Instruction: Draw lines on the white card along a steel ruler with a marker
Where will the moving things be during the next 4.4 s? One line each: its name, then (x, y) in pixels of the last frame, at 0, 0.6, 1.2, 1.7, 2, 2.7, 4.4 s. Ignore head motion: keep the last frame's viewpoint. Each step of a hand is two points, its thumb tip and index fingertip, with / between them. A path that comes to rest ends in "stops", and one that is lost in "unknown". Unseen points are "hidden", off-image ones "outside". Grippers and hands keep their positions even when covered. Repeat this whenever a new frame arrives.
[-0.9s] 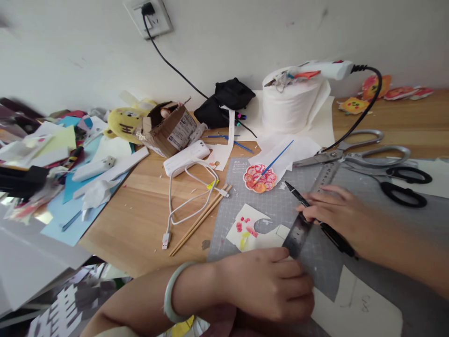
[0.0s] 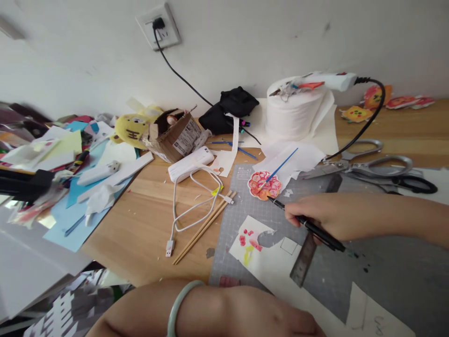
steel ruler: (315, 232) (365, 266) (320, 264) (309, 260) (315, 256) (340, 239) hidden
black marker: (309, 225) (365, 232) (338, 259) (347, 270) (351, 256) (364, 238) hidden
white card with cut-outs: (314, 298) (308, 286) (331, 300) (314, 287) (314, 287) (320, 293) (320, 246)
right hand: (316, 229)/(306, 232) (339, 248)/(350, 235) (332, 265)/(324, 270) (342, 272)/(328, 271) (344, 265)/(335, 261) (360, 252)/(349, 243) unknown

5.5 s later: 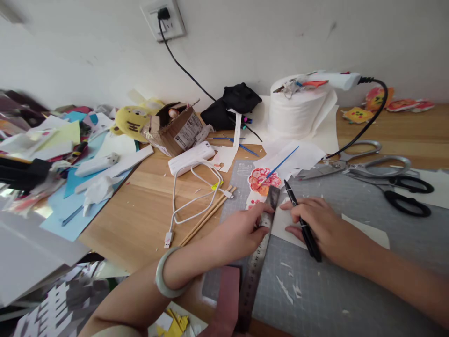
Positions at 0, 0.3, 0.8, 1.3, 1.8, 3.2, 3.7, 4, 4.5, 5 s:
steel ruler: (257, 255) (256, 254) (256, 254) (259, 259) (259, 261) (256, 265) (264, 263) (266, 264) (269, 263) (270, 262)
black marker: (302, 221) (309, 218) (324, 233) (319, 198) (318, 199) (317, 201) (326, 209) (326, 210) (345, 213) (342, 212)
white card with cut-outs: (295, 234) (294, 231) (298, 235) (309, 239) (311, 240) (308, 241) (309, 258) stops
left hand: (266, 230)/(273, 213) (266, 229)/(273, 215) (266, 229)/(273, 215) (269, 240)/(276, 225) (267, 243)/(275, 229) (263, 253)/(270, 241) (271, 256)/(278, 251) (272, 259)/(279, 259) (275, 255)/(279, 259) (276, 255)/(280, 258)
right hand: (291, 223)/(293, 224) (295, 225)/(299, 223) (298, 226)/(308, 235) (300, 206)/(306, 203) (299, 207)/(308, 205) (297, 209)/(305, 207) (299, 207)/(317, 208) (299, 209)/(318, 211) (311, 206)/(335, 216) (311, 209)/(333, 217)

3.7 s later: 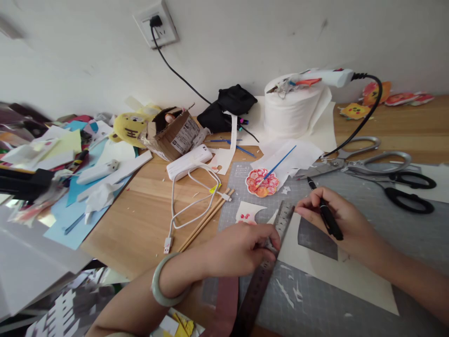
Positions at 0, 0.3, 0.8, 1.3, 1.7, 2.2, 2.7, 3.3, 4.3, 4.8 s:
black marker: (325, 209) (325, 210) (343, 214) (340, 212) (342, 209) (345, 207) (340, 204) (340, 208) stops
left hand: (270, 259)/(278, 254) (271, 262)/(278, 262) (274, 258)/(278, 262) (275, 258)/(279, 262) (279, 264)/(282, 265) (278, 262)/(283, 264) (280, 260)/(282, 261) stops
right hand: (297, 208)/(316, 209) (297, 210)/(316, 211) (308, 207)/(333, 216) (309, 210)/(331, 217) (309, 210)/(331, 211) (309, 211)/(334, 210) (308, 208)/(327, 208) stops

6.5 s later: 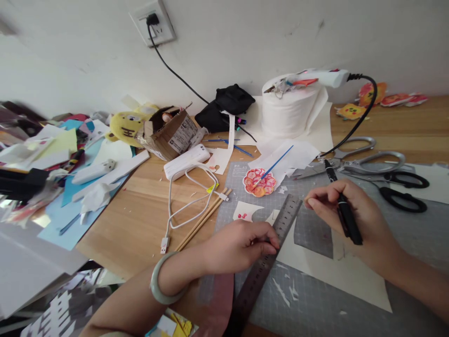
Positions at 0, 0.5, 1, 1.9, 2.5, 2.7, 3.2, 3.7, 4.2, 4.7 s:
steel ruler: (264, 262) (259, 254) (249, 240) (248, 262) (245, 265) (244, 266) (248, 268) stops
black marker: (342, 202) (321, 220) (304, 233) (305, 225) (295, 213) (292, 222) (291, 212) (311, 208) (323, 213) (288, 221)
white card with cut-outs: (307, 259) (307, 259) (293, 237) (291, 225) (287, 223) (286, 225) (287, 224) (302, 231) stops
left hand: (273, 251)/(277, 255) (266, 234)/(268, 238) (255, 212)/(257, 215) (260, 233)/(258, 234) (258, 234)/(255, 235) (257, 238)/(254, 239) (260, 241)/(256, 240) (257, 250)/(255, 248) (257, 250)/(266, 233) (256, 251)/(267, 215)

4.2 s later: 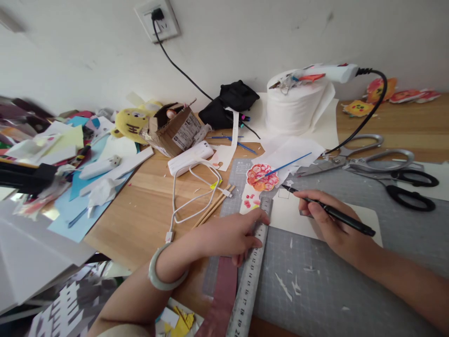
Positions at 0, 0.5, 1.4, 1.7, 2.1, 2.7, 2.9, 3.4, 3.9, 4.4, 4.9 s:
steel ruler: (251, 264) (251, 264) (251, 263) (254, 263) (264, 252) (268, 255) (268, 255) (265, 256) (253, 257) (250, 264) (251, 264)
black marker: (328, 210) (292, 218) (324, 217) (305, 207) (324, 200) (329, 197) (334, 195) (340, 194) (329, 206) (323, 208) (326, 214)
left hand: (260, 246)/(269, 229) (259, 247)/(270, 212) (259, 246)/(271, 213) (263, 244)/(272, 223) (275, 244)/(277, 233) (280, 248)/(277, 244) (283, 250)/(278, 246) (276, 246)/(274, 245) (260, 240)/(262, 244) (258, 244)/(259, 246) (256, 242)/(258, 246)
right hand: (307, 205)/(294, 197) (283, 220)/(275, 207) (300, 212)/(295, 208) (291, 211)/(287, 203) (302, 203)/(308, 198) (304, 198)/(312, 193) (305, 196)/(318, 192) (310, 196)/(321, 193) (304, 202)/(311, 205) (303, 204)/(306, 209) (304, 201)/(290, 203)

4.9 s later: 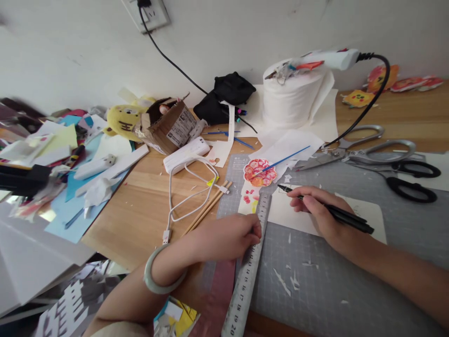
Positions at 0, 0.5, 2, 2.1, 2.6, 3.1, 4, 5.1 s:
steel ruler: (249, 260) (252, 264) (253, 265) (254, 265) stops
black marker: (326, 209) (325, 211) (316, 211) (316, 211) (313, 215) (312, 218) (313, 226) (317, 233)
right hand: (303, 196)/(289, 198) (295, 201)/(298, 203) (293, 203)/(297, 208) (292, 203)/(297, 208) (293, 207)/(297, 211) (292, 210)/(297, 214) (292, 216)/(297, 220) (293, 222)/(300, 228)

